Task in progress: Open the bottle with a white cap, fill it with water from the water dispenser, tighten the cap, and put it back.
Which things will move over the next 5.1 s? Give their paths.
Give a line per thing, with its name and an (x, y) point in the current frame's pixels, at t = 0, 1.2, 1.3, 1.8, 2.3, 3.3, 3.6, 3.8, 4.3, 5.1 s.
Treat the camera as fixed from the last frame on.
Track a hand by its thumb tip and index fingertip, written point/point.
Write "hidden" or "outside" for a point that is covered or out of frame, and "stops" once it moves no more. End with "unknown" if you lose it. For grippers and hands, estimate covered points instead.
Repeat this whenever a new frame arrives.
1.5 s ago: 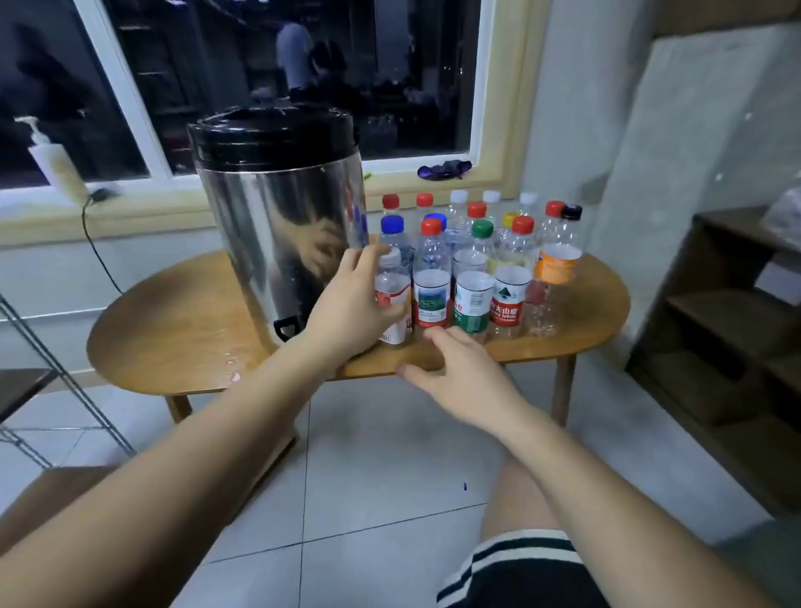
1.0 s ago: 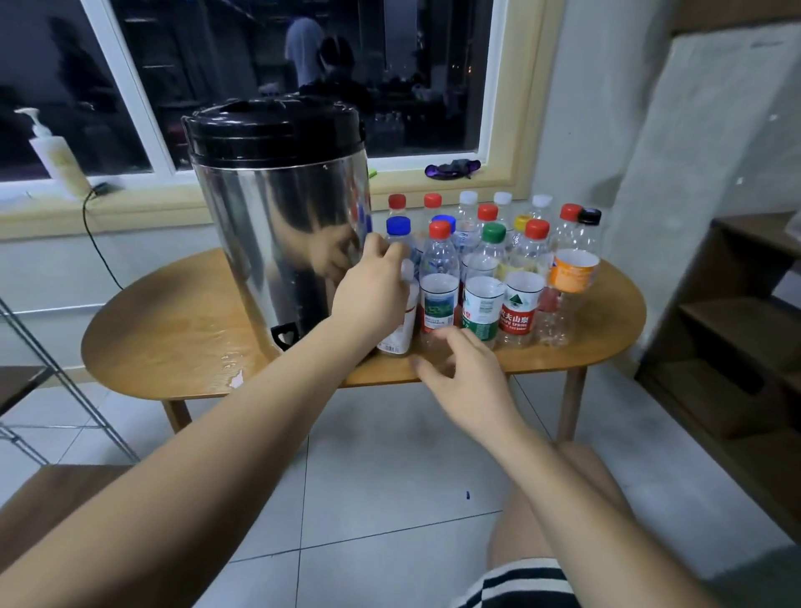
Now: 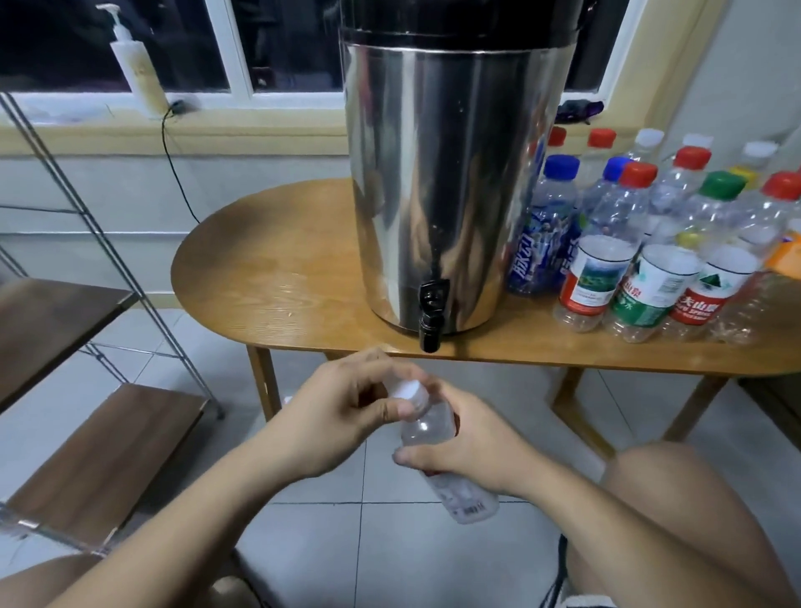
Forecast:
small clear bottle with red and white label: (441, 454) (425, 413) (429, 411) (431, 405) (432, 403) (428, 407) stops
white bottle cap: (409, 396) (395, 355) (387, 333) (362, 328) hidden hidden hidden hidden hidden hidden
black dispenser tap lever: (433, 295) (433, 295) (433, 295) (433, 295) (434, 294) (431, 313) stops
left hand: (412, 405)/(427, 379) (415, 359)/(394, 356) (404, 341)/(387, 332) (381, 343)/(360, 325) (441, 330)/(434, 279) (426, 320)/(439, 297) (427, 318)/(440, 297) (426, 318)/(440, 298) (424, 320)/(434, 301) (424, 320)/(432, 302)
right hand: (398, 454)/(402, 386) (388, 414)/(426, 379) (392, 407)/(429, 373) (399, 399)/(425, 366) (397, 391)/(428, 358) (398, 398)/(426, 368) (398, 398)/(426, 368) (397, 398)/(425, 368) (402, 402)/(426, 369) (395, 405)/(422, 373)

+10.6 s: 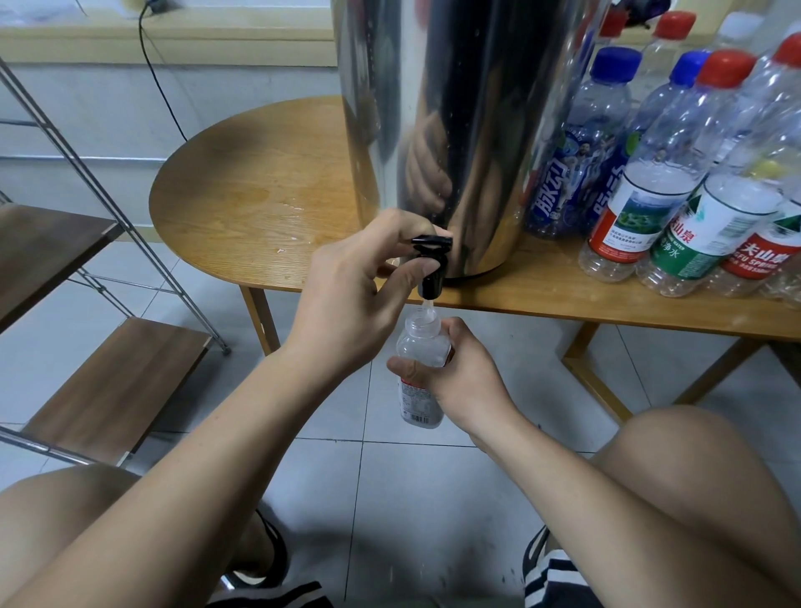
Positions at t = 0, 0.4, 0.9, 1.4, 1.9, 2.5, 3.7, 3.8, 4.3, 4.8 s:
small clear bottle with red and white label: (422, 369) (422, 368) (423, 367) (423, 368) (424, 368) (423, 369) (411, 387) (406, 390) (412, 407) (410, 406)
white bottle cap: hidden hidden hidden hidden hidden hidden (390, 335) (388, 340) (395, 357) (387, 362)
left hand: (422, 261)/(430, 238) (422, 260)/(430, 237) (423, 259)/(428, 236) (426, 259)/(427, 223) (424, 258)/(420, 238) (389, 228)/(394, 207) (396, 348)/(397, 320) (398, 356)/(395, 329) (402, 379)/(410, 347) (401, 387)/(409, 364)
right hand: (386, 362)/(420, 330) (388, 361)/(421, 331) (389, 360)/(421, 330) (388, 360)/(420, 331) (390, 360)/(421, 330) (387, 360)/(421, 331) (374, 386)/(404, 347) (371, 394)/(402, 358) (376, 412)/(413, 380) (371, 418)/(403, 371)

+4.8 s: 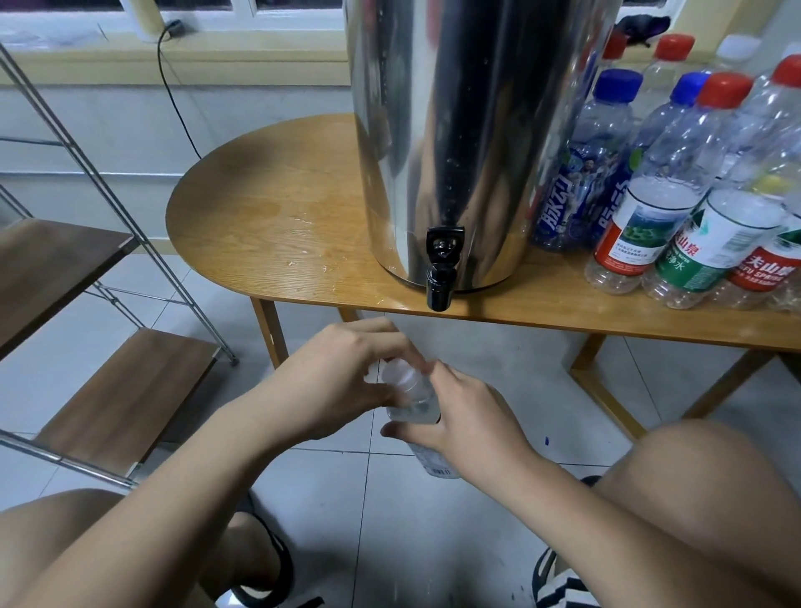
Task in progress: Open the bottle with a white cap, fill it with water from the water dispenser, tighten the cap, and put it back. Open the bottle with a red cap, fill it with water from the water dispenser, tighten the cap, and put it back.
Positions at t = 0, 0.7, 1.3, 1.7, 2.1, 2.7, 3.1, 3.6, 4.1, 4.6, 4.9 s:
small clear bottle with red and white label: (419, 416) (415, 414) (416, 413) (430, 387) (448, 383) (334, 232) (315, 186) (311, 180) stops
white bottle cap: (398, 372) (392, 374) (399, 372) (438, 330) (469, 321) (327, 158) (300, 118) (294, 113) stops
clear bottle with red mountain-picture label: (656, 193) (656, 193) (656, 193) (656, 193) (656, 193) (656, 193) (656, 193) (656, 193) (638, 192) (611, 191) (557, 242)
red bottle cap: (725, 89) (725, 89) (725, 89) (725, 89) (725, 89) (725, 89) (725, 89) (725, 89) (689, 84) (657, 91) (584, 137)
left hand: (410, 398)/(418, 375) (411, 402)/(414, 358) (411, 398)/(416, 362) (407, 443)/(405, 348) (444, 433)/(427, 370) (359, 279)/(332, 244) (335, 224)/(316, 198) (327, 251)/(293, 212) (393, 324)/(391, 288) (442, 391)/(449, 355) (443, 377)/(445, 342)
right hand: (381, 428)/(412, 382) (380, 430)/(408, 382) (379, 427)/(414, 386) (395, 397)/(425, 343) (420, 398)/(442, 328) (427, 376)/(437, 336) (458, 356)/(464, 328) (585, 277)/(602, 268) (586, 263)/(665, 227) (566, 240)/(629, 216) (522, 306)/(578, 259)

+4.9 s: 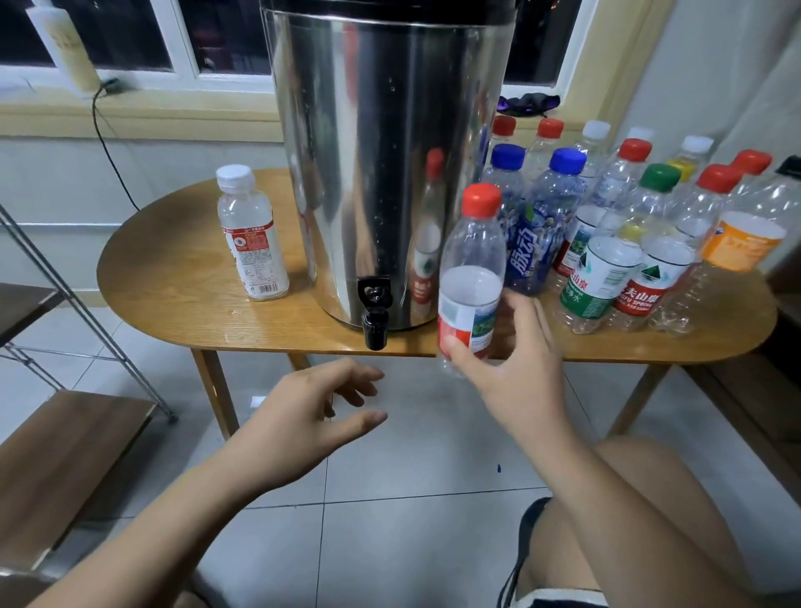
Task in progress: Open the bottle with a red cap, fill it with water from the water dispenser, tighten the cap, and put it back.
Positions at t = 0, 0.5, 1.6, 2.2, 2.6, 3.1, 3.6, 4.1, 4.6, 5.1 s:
clear bottle with red mountain-picture label: (471, 285) (374, 409) (396, 425) (403, 424) (399, 420) (391, 417) stops
red bottle cap: (481, 201) (328, 344) (352, 381) (294, 331) (298, 330) hidden hidden hidden hidden hidden
left hand: (382, 412)/(383, 378) (337, 361)/(339, 324) (369, 403)/(368, 365) (312, 340)/(299, 323) (308, 296)/(304, 284) (377, 313)/(380, 274) (376, 315)/(361, 299) stops
right hand: (450, 341)/(493, 297) (380, 460)/(392, 401) (375, 449)/(387, 376) (375, 432)/(398, 377) (374, 426)/(397, 375) (368, 423)/(389, 366) (367, 424)/(390, 370) (366, 425)/(388, 375) stops

